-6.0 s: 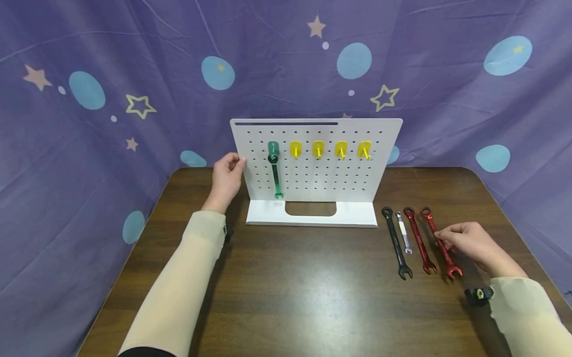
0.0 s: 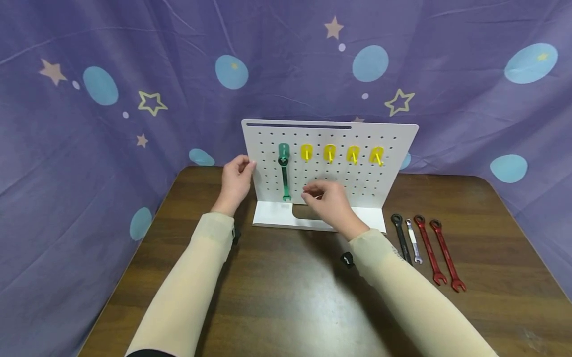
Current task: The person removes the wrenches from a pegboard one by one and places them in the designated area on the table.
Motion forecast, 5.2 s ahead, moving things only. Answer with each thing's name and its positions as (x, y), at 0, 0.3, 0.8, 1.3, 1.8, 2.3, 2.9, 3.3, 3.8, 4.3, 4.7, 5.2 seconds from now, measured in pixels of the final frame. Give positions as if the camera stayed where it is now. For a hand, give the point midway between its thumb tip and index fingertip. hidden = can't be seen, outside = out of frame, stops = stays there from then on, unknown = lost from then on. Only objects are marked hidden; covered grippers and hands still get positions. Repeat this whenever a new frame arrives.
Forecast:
green combination wrench: (285, 179) (285, 179) (285, 179) (283, 179) (285, 180) (284, 185) (284, 189) (285, 190) (284, 190) (285, 192) (291, 194) (299, 197)
right hand: (296, 193) (293, 190) (284, 185) (277, 181) (276, 181) (276, 185) (275, 188) (276, 189) (274, 188) (276, 190) (281, 193) (290, 196)

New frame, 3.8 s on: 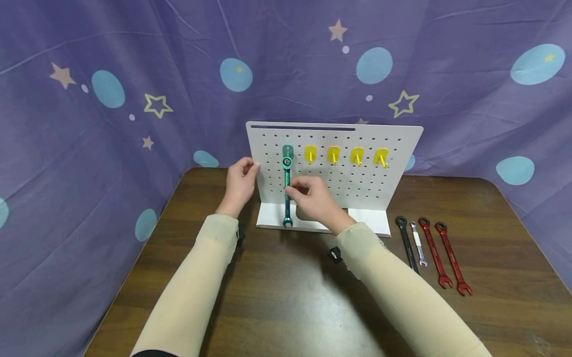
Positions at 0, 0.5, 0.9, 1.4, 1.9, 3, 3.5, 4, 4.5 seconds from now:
green combination wrench: (288, 191) (289, 193) (294, 195) (302, 198) (316, 201) (338, 208) (348, 210) (358, 214) (366, 216)
right hand: (278, 190) (279, 192) (285, 195) (294, 198) (307, 201) (329, 207) (339, 209) (349, 212) (357, 214)

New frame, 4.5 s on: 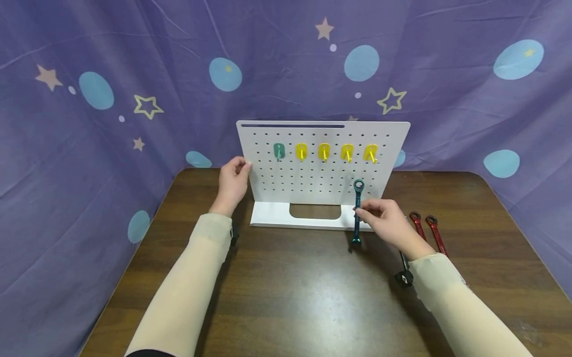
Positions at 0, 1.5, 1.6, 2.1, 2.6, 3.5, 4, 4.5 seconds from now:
green combination wrench: (357, 212) (396, 218) (400, 219) (418, 224) (434, 230) (459, 245) (463, 251) (461, 253)
right hand: (349, 210) (388, 215) (392, 215) (411, 220) (426, 225) (449, 237) (451, 244) (450, 246)

